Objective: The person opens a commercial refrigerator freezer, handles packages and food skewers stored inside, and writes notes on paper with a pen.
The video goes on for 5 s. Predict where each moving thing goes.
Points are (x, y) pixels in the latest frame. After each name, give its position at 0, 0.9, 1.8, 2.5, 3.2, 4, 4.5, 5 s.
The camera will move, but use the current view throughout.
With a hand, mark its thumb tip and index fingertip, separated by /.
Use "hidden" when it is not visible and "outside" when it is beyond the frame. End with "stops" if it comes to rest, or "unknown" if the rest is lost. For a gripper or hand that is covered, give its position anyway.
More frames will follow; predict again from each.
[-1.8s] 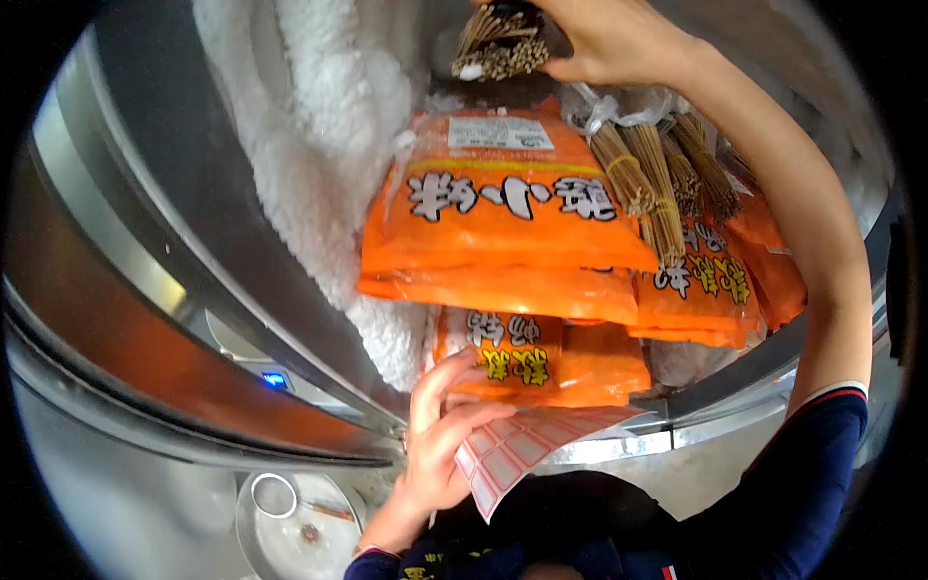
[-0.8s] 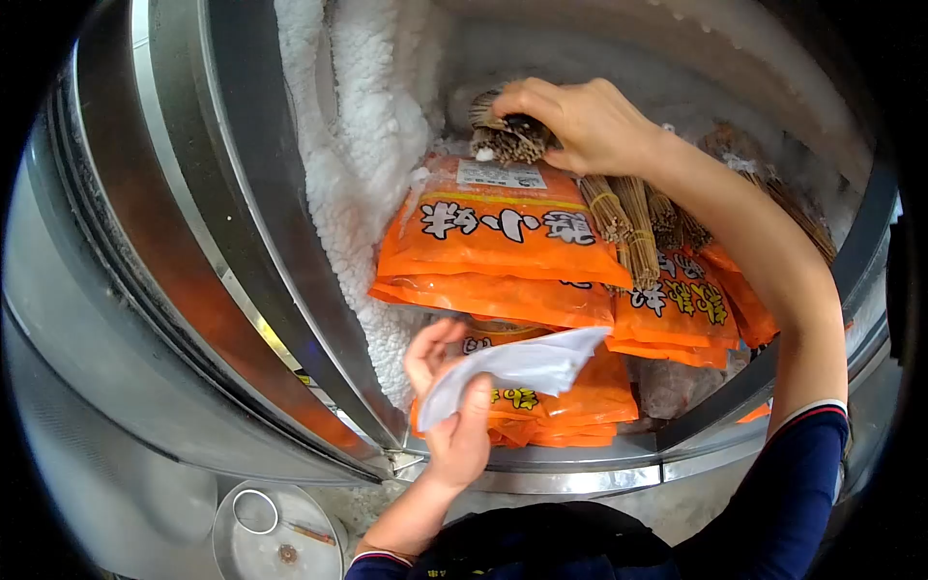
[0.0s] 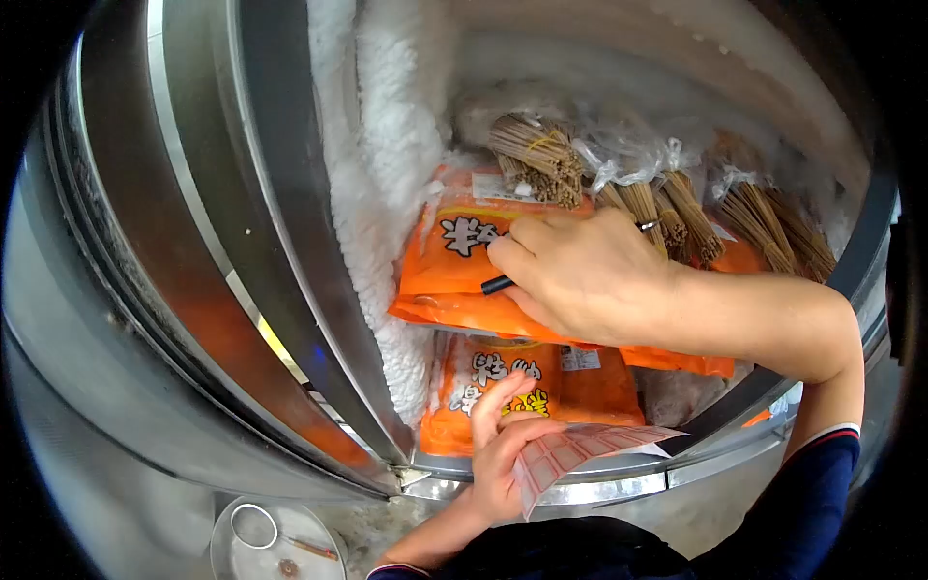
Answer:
black pen: (502, 283) (576, 115) (587, 164) (589, 164) (597, 173) (574, 203) (545, 237) (534, 260)
paper slips and red label sheet: (576, 452) (540, 441) (589, 425) (662, 328) (655, 368) (491, 462) (461, 478) (407, 561)
orange food package: (478, 239) (561, 141) (538, 172) (520, 163) (530, 184) (521, 173) (512, 194) (482, 237)
orange food package: (464, 312) (464, 312) (464, 312) (524, 218) (530, 238) (494, 272) stops
left hand: (552, 441)/(557, 426) (519, 438)/(523, 426) (551, 427)/(560, 408) (604, 340)/(616, 305) (592, 382)/(606, 348) (476, 445)/(487, 436) (440, 451)/(446, 424) (417, 519)/(444, 538)
right hand: (532, 285)/(532, 264) (582, 124)/(588, 109) (587, 170)/(595, 156) (592, 173)/(598, 155) (597, 183)/(600, 164) (587, 206)/(595, 189) (570, 235)/(575, 223) (562, 261)/(573, 250)

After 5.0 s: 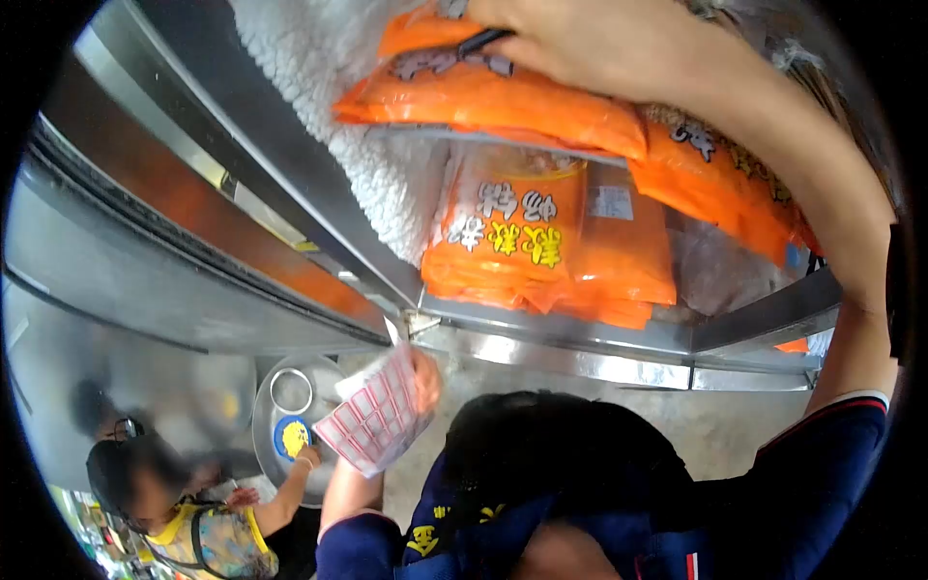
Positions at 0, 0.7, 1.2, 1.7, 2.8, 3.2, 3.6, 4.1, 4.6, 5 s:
black pen: (484, 39) (471, 104) outside outside outside (506, 22) outside outside outside outside
paper slips and red label sheet: (370, 413) (386, 270) (506, 241) (508, 170) (511, 192) (450, 253) (396, 266) (396, 290) (369, 267) (380, 256)
orange food package: (431, 29) (466, 28) outside outside outside (483, 24) outside outside outside outside
orange food package: (486, 87) (486, 87) outside outside outside (453, 82) (512, 71) stops
orange food package: hidden (375, 112) (435, 27) (444, 27) (434, 1) (383, 94) (393, 116) stops
left hand: (384, 364)/(417, 391) (394, 184)/(414, 116) (519, 110)/(467, 42) (550, 76)/(514, 37) (601, 152)/(544, 59) (553, 204)/(507, 99) (484, 214)/(458, 119) (484, 222)/(473, 150) (448, 145)/(465, 129) (396, 109)/(435, 143)
right hand: (523, 38)/(540, 28) (501, 135)/(472, 65) (547, 28)/outside (554, 41)/outside outside (511, 45)/outside outside outside outside outside

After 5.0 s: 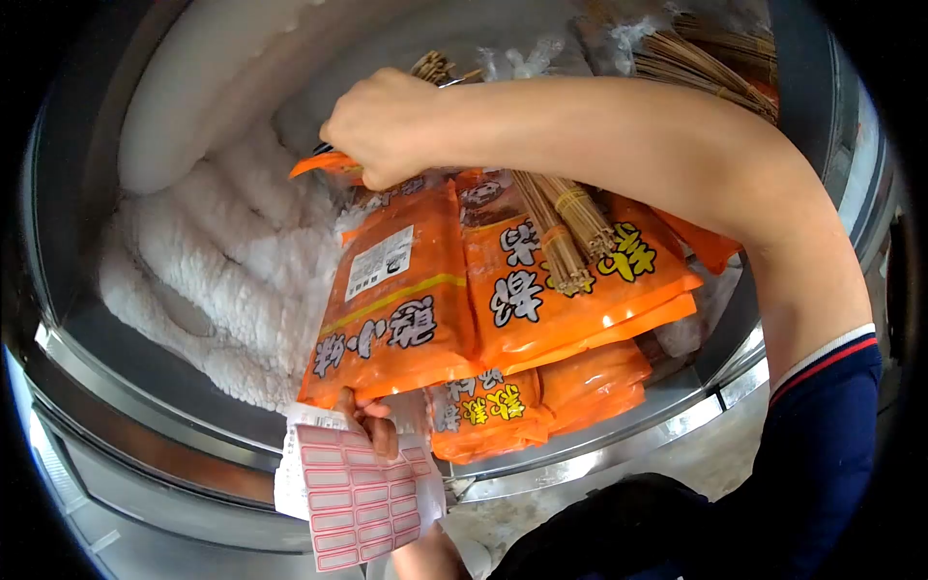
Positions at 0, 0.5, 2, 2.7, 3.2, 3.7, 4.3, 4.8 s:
black pen: (325, 148) (298, 333) (770, 460) hidden hidden (855, 396) (848, 412) hidden
paper slips and red label sheet: (360, 486) (380, 489) (623, 555) (680, 530) (698, 520) (821, 419) (820, 492) (827, 498)
orange food package: (348, 167) (311, 332) (376, 336) (376, 336) (376, 336) hidden hidden hidden
left hand: (328, 394)/(361, 405) (349, 386)/(385, 383) (664, 490)/(700, 488) (693, 547)/(680, 553) (709, 496)/(697, 496) (813, 419)/(804, 413) (816, 508)/(803, 495) (827, 507)/(812, 495)
right hand: (382, 167)/(363, 146) (345, 311)/(339, 303) (754, 482)/(751, 458) (807, 537)/(807, 541) (834, 437)/(839, 428) (857, 430)/(850, 393) (846, 406)/(833, 398) unknown

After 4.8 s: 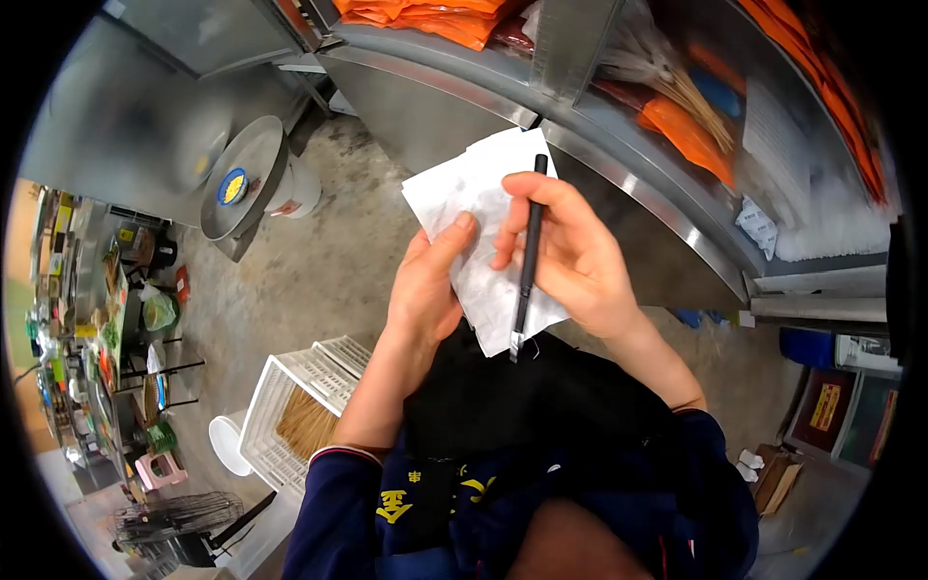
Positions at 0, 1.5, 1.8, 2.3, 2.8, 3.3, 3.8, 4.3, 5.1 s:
black pen: (529, 257) (562, 283) (550, 282) (547, 279) (542, 277) (550, 275) (551, 282) (544, 277) (518, 273)
paper slips and red label sheet: (486, 232) (500, 235) (496, 235) (492, 233) (491, 234) (492, 233) (491, 236) (484, 234) (462, 234)
left hand: (465, 216)/(478, 194) (459, 232)/(491, 225) (458, 234)/(482, 225) (451, 233)/(481, 223) (452, 235)/(482, 225) (460, 232)/(488, 222) (461, 235)/(490, 225) (454, 233)/(482, 220) (434, 232)/(458, 217)
right hand: (529, 261)/(506, 185) (508, 246)/(515, 233) (500, 241)/(506, 230) (498, 238)/(503, 229) (495, 236)/(501, 226) (499, 232)/(508, 225) (502, 237)/(508, 230) (496, 234)/(501, 226) (473, 226)/(478, 219)

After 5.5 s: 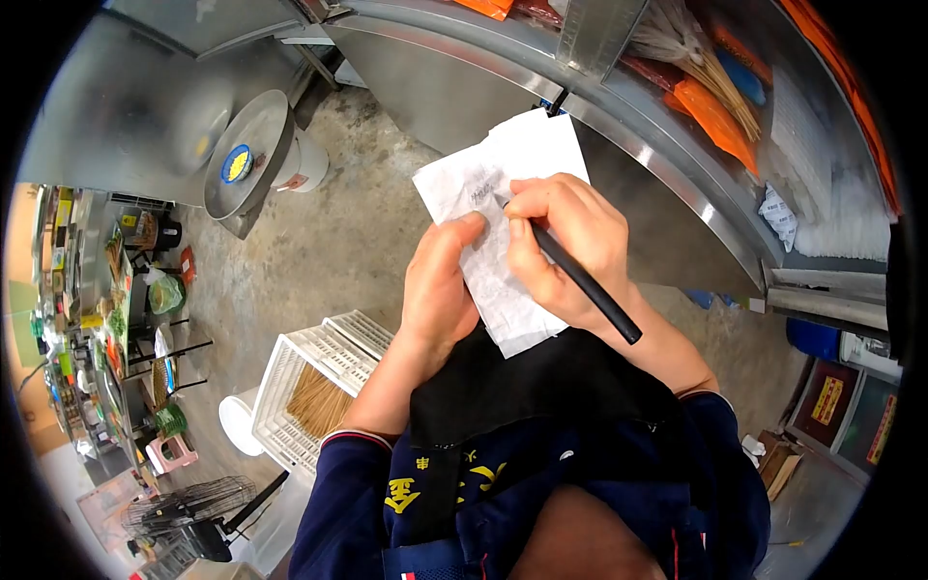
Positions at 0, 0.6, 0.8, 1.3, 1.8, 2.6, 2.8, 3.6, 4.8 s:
black pen: (570, 270) (573, 257) (568, 247) (554, 241) (520, 214) (387, 172) (365, 170) (385, 70) outside
paper slips and red label sheet: (500, 220) (496, 212) (490, 209) (478, 207) (445, 198) (349, 178) hidden hidden (302, 21)
left hand: (466, 218)/(491, 199) (458, 210)/(485, 189) (456, 206)/(487, 184) (444, 203)/(473, 180) (408, 192)/(439, 164) (317, 173)/(350, 144) unknown
right hand: (519, 219)/(522, 211) (518, 203)/(523, 198) (517, 195)/(522, 191) (502, 193)/(507, 185) (466, 175)/(471, 167) (356, 146)/(351, 136) (337, 144)/(331, 135) (354, 58)/(355, 51) outside

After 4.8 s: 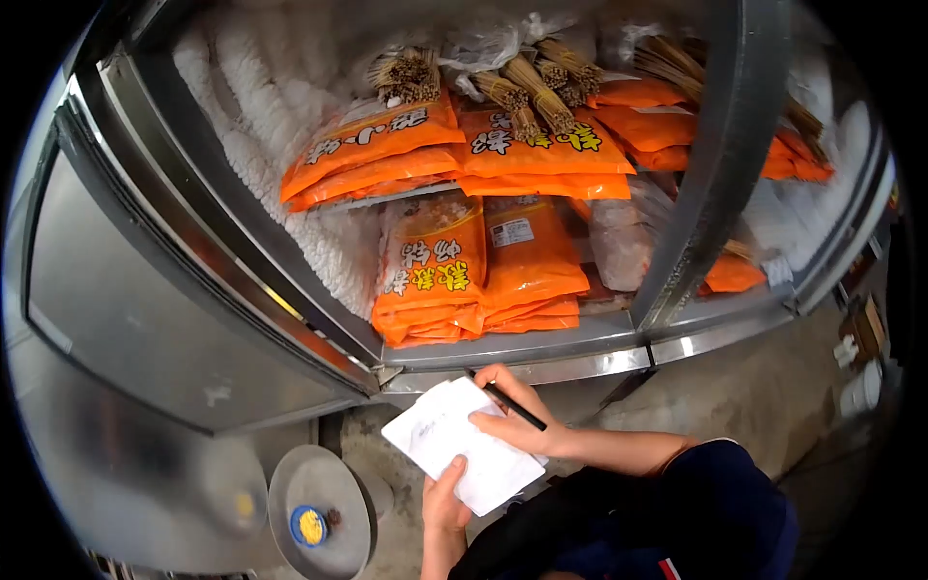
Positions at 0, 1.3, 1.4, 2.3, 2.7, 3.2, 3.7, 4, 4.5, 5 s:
black pen: (508, 400) (441, 134) (436, 136) (514, 123) (540, 122) (552, 87) (557, 97) (520, 98) hidden hidden
paper slips and red label sheet: (461, 442) (396, 469) (396, 470) (424, 444) (442, 432) (438, 430) (295, 520) outside hidden hidden
bagged bundle of skewers: (536, 90) (536, 90) (536, 90) (536, 90) (533, 66) (529, 52) (504, 86) (482, 88) hidden hidden
left hand: (455, 458)/(450, 432) (399, 484)/(382, 463) (399, 485)/(384, 465) (426, 459)/(413, 437) (443, 448)/(430, 424) (437, 444)/(425, 424) (301, 527)/(295, 514) outside/(192, 578) unknown
right hand: (477, 416)/(480, 389) (435, 138)/(417, 119) (434, 135)/(415, 122) (493, 126)/(501, 93) (523, 140)/(532, 94) (531, 111)/(536, 56) (518, 114)/(518, 68) (496, 100)/(514, 71) unknown

